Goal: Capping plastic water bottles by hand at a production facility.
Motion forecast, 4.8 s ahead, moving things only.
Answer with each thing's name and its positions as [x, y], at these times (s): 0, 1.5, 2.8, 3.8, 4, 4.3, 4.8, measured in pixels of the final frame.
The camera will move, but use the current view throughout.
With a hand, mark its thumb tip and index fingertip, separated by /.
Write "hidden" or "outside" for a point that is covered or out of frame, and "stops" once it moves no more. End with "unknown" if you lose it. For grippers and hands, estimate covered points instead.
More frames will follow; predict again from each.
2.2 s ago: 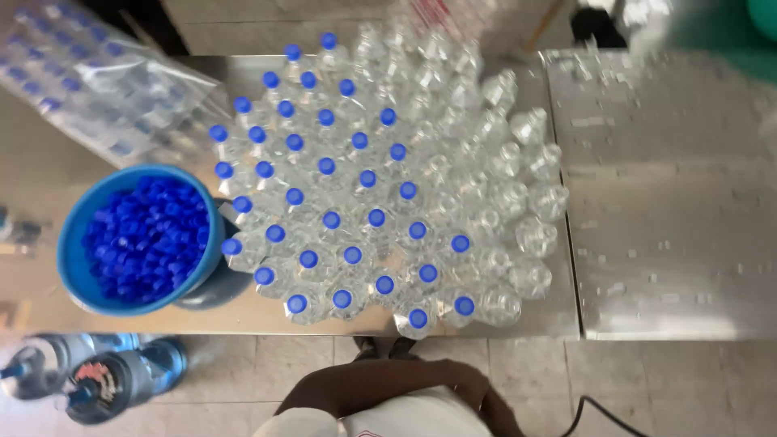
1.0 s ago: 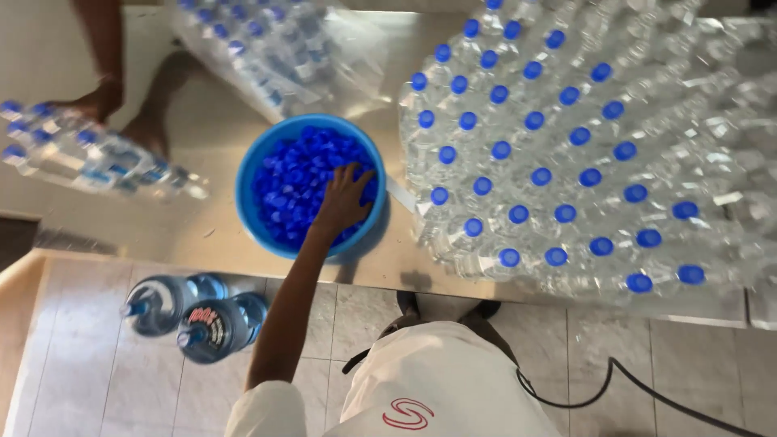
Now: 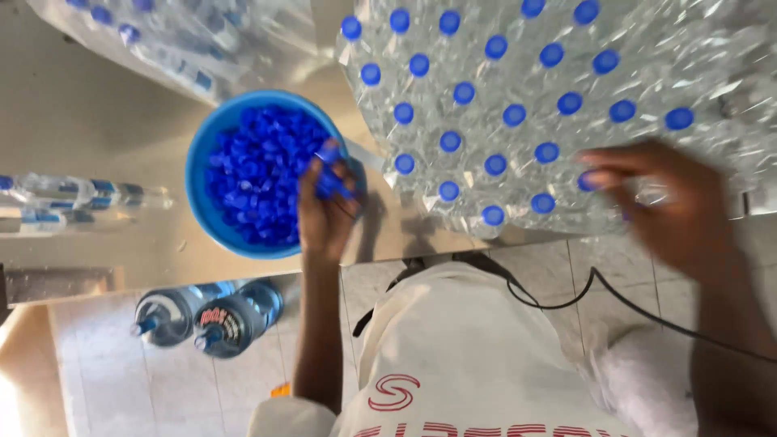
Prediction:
handful of blue caps: [331, 176] [360, 192] [440, 169] [501, 156] [489, 160] [463, 171] [472, 181]
blue bottle cap: hidden [631, 21] outside stops
blue bottle cap: hidden hidden hidden hidden [536, 128] outside outside
left hand: [313, 163]/[328, 147] [346, 176]/[348, 162] [443, 157]/[442, 142] [508, 146]/[493, 158] [506, 145]/[492, 155] [455, 158]/[467, 144] [467, 167]/[464, 150]
right hand: [600, 174]/[595, 149] [629, 9]/[619, 15] [657, 77]/[657, 54] [557, 149]/[550, 109] [543, 137]/[538, 106] outside outside

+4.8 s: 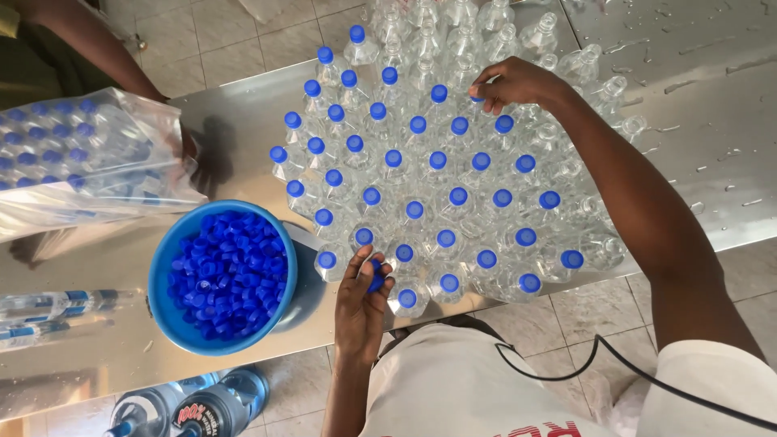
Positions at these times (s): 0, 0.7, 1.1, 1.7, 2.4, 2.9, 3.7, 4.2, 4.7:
handful of blue caps: [375, 276] [376, 272] [358, 290] [280, 305] [320, 252] hidden hidden hidden hidden
blue bottle cap: [478, 95] [437, 93] stops
blue bottle cap: hidden hidden [360, 270] [431, 57] [429, 65] [421, 59] stops
blue bottle cap: hidden hidden hidden hidden hidden [363, 229] [415, 35] [404, 39] [389, 44]
left hand: [367, 266]/[368, 249] [360, 260]/[371, 263] [340, 268]/[366, 258] [281, 307]/[271, 292] [312, 254]/[307, 241] [353, 222]/[352, 218] [210, 315]/[209, 310] [218, 247]/[188, 243] [199, 255]/[191, 250]
right hand: [470, 89]/[475, 94] [432, 147]/[430, 135] [356, 288]/[343, 261] [418, 68]/[426, 51] [421, 60]/[422, 63] [362, 238]/[340, 206] [421, 47]/[417, 41] unknown

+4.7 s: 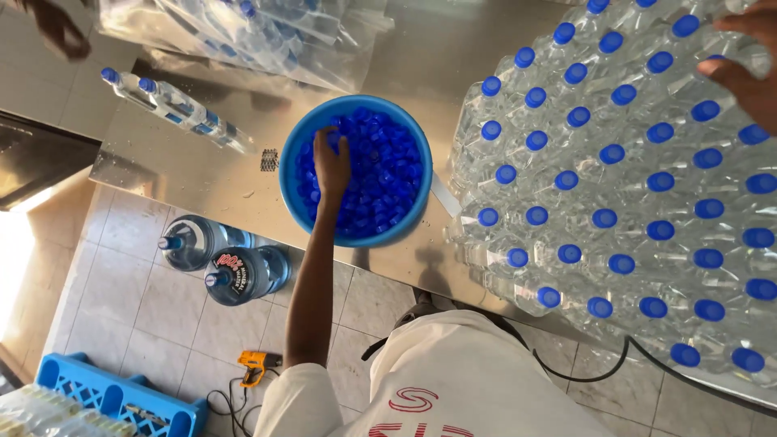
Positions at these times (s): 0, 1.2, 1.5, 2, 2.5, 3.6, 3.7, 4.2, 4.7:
handful of blue caps: [333, 142] [354, 208] [359, 221] [381, 217] [445, 202] [429, 234] [416, 237] [425, 232] [494, 224]
blue bottle cap: hidden [628, 5] outside outside outside outside stops
left hand: [344, 138]/[338, 130] [351, 186]/[354, 171] [349, 197]/[354, 186] [373, 195]/[380, 185] [431, 177]/[455, 174] [434, 208]/[440, 196] [419, 211]/[425, 200] [428, 205]/[434, 195] [488, 194]/[507, 198]

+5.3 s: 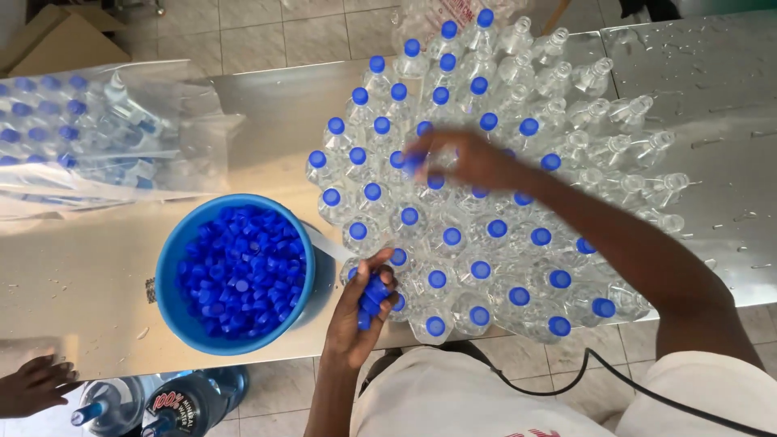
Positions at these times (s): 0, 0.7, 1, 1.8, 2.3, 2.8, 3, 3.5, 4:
handful of blue caps: [371, 300] [312, 318] [331, 306] [352, 315] [276, 346] [332, 349] [361, 351] [462, 314] [447, 329]
blue bottle cap: [413, 160] [479, 51] stops
blue bottle cap: hidden hidden hidden hidden [517, 79] [507, 95] [506, 95] [522, 91] [522, 91]
left hand: [364, 264]/[392, 255] [306, 302]/[302, 292] [329, 294]/[323, 278] [361, 295]/[359, 285] [258, 321]/[276, 317] [309, 334]/[321, 327] [342, 330]/[349, 316] [451, 293]/[456, 294] [447, 302]/[453, 275]
right hand: [418, 181]/[406, 167] [475, 44]/[480, 48] [476, 49]/[477, 49] [373, 309]/[359, 284] [503, 84]/[510, 70] [502, 86]/[500, 90] [504, 90]/[499, 92] [492, 268]/[475, 244] [521, 188]/[509, 170]

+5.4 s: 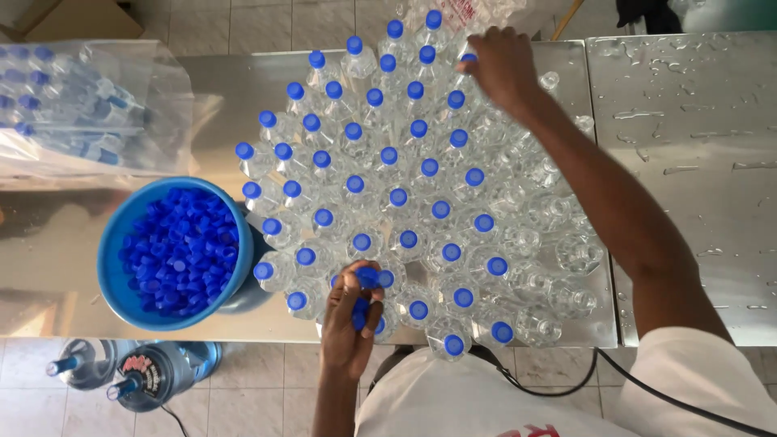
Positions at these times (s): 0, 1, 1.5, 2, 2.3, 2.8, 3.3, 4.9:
handful of blue caps: [363, 295] [342, 326] [330, 306] [375, 278] [371, 286] [363, 299] [320, 307] hidden
blue bottle cap: hidden hidden hidden hidden [414, 269] [497, 114] [496, 118] [496, 111]
left hand: [345, 276]/[364, 267] [330, 291]/[342, 295] [322, 304]/[324, 283] [360, 274]/[368, 270] [400, 269]/[404, 274] [363, 303]/[362, 280] [323, 310]/[314, 292] [215, 330]/[217, 318]
right hand: [457, 80]/[462, 63] [466, 35]/[470, 14] [465, 30]/[466, 34] [456, 66]/[463, 59] [420, 281]/[409, 250] [492, 121]/[491, 104] [492, 112]/[490, 112] [509, 88]/[513, 66]

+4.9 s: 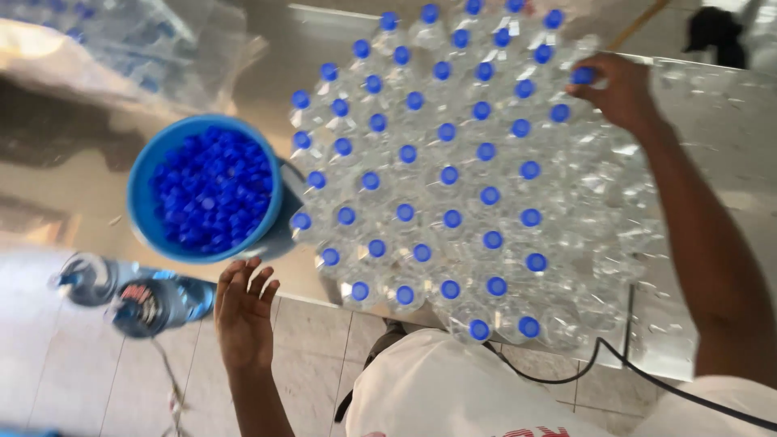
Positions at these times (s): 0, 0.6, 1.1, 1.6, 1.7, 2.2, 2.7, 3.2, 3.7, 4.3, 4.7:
handful of blue caps: hidden hidden hidden [197, 196] [234, 214] [337, 199] [239, 279] [298, 297] [305, 316] [400, 350] [484, 378]
blue bottle cap: [583, 76] hidden hidden [532, 109] [532, 109] hidden hidden hidden hidden hidden hidden
blue bottle cap: hidden hidden hidden hidden hidden [381, 280] [381, 280] [379, 281] [445, 295] [574, 337] [568, 339]
left hand: [242, 274]/[245, 262] [205, 204]/[174, 197] [221, 192]/[201, 190] [181, 174]/[186, 175] [220, 188]/[224, 183] [320, 174]/[326, 165] [226, 259]/[228, 251] [286, 280]/[292, 266] [301, 299]/[306, 289] [399, 331]/[405, 320] [486, 353]/[492, 341]

